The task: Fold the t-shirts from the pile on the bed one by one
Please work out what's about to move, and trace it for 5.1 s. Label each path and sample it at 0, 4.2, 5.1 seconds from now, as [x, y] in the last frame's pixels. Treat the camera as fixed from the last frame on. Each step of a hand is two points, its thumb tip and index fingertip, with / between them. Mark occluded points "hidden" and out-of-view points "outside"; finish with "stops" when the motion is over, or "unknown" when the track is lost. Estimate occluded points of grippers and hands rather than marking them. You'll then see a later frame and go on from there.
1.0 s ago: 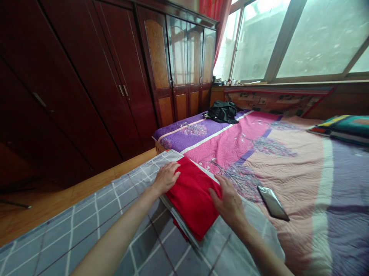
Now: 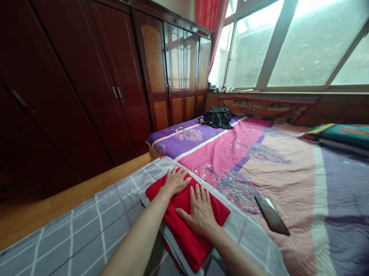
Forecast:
light gray t-shirt: [176, 249] outside outside

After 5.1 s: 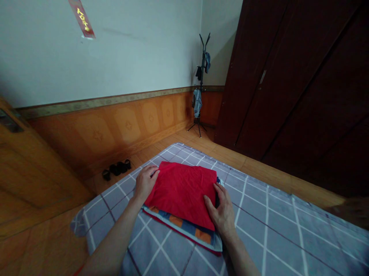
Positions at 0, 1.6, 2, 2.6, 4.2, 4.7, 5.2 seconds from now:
red t-shirt with white print: [182, 192] hidden hidden [141, 237] [136, 240] [132, 240] [129, 241]
navy t-shirt with light blue panel: hidden [217, 222] [217, 222] [217, 222] [206, 187] [190, 229] [178, 259]
right hand: [206, 196]/[212, 184] [223, 193]/[221, 188] [223, 193]/[221, 188] [223, 192]/[220, 188] [228, 193]/[223, 189] stops

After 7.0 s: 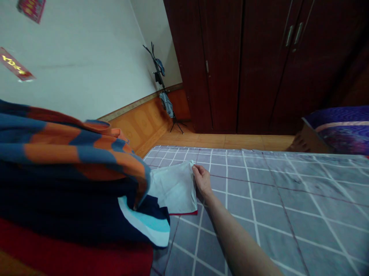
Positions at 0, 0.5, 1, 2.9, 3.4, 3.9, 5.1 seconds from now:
plain red t-shirt: [184, 213] [184, 213] [184, 213] [182, 185] [182, 185] [184, 161] [168, 157]
red t-shirt with white print: hidden hidden [108, 225] hidden [119, 228] [119, 202] [134, 192]
navy t-shirt with light blue panel: hidden hidden [126, 231] hidden [141, 222] [138, 195] [156, 216]
orange and blue striped t-shirt: hidden hidden [159, 225] hidden [168, 234] [150, 175] [177, 212]
light gray t-shirt: [174, 188] [174, 188] [174, 188] hidden [169, 189] [173, 184] [182, 195]
right hand: [194, 167]/[191, 166] [191, 169]/[190, 167] [191, 169]/[190, 168] [192, 169]/[191, 167] [192, 175]/[188, 172] [178, 172]/[173, 173] [192, 162]/[189, 157]

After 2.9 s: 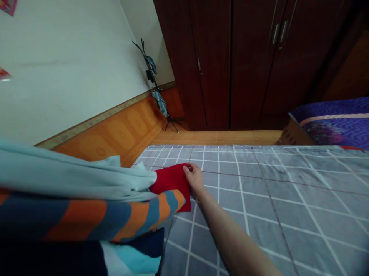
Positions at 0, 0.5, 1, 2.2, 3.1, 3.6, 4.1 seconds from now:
plain red t-shirt: [172, 182] [171, 183] [168, 158] [152, 154] [146, 152] [115, 142] [90, 176]
red t-shirt with white print: hidden [111, 230] [110, 204] [127, 193] [129, 192] [126, 196] [124, 195]
navy t-shirt with light blue panel: hidden [134, 222] [130, 195] [150, 215] [150, 217] [152, 214] [158, 189]
orange and blue striped t-shirt: hidden [161, 236] [152, 186] [171, 210] [171, 213] stops
light gray t-shirt: hidden [157, 188] [161, 182] [175, 193] [175, 192] [175, 191] [139, 164]
right hand: [185, 167]/[184, 164] [185, 172]/[181, 170] [170, 170]/[165, 172] [184, 160]/[181, 155] [185, 151]/[189, 158] [177, 126]/[183, 133] [170, 111]/[176, 122]

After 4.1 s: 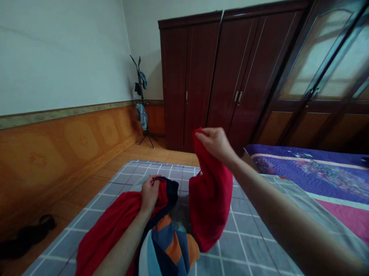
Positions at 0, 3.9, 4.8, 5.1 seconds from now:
red t-shirt with white print: [110, 226] [136, 198] [137, 209] [136, 217]
navy t-shirt with light blue panel: [156, 215] [102, 225] [112, 253] [118, 255]
orange and blue striped t-shirt: [173, 245] [102, 208] [103, 241] hidden
light gray t-shirt: [140, 182] [88, 207] [94, 238] [95, 227]
left hand: [159, 181]/[161, 177] [95, 249]/[99, 240] [95, 270]/[97, 254] [109, 220]/[108, 209]
right hand: [197, 135]/[196, 144] [211, 215]/[206, 206] stops

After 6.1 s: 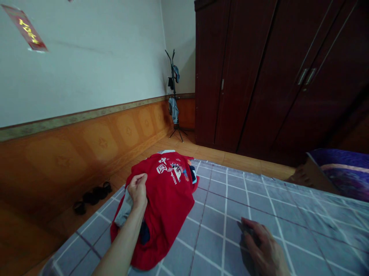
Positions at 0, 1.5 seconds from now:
red t-shirt with white print: [164, 199] [180, 193]
left hand: [143, 174]/[144, 174] [195, 212]/[196, 214]

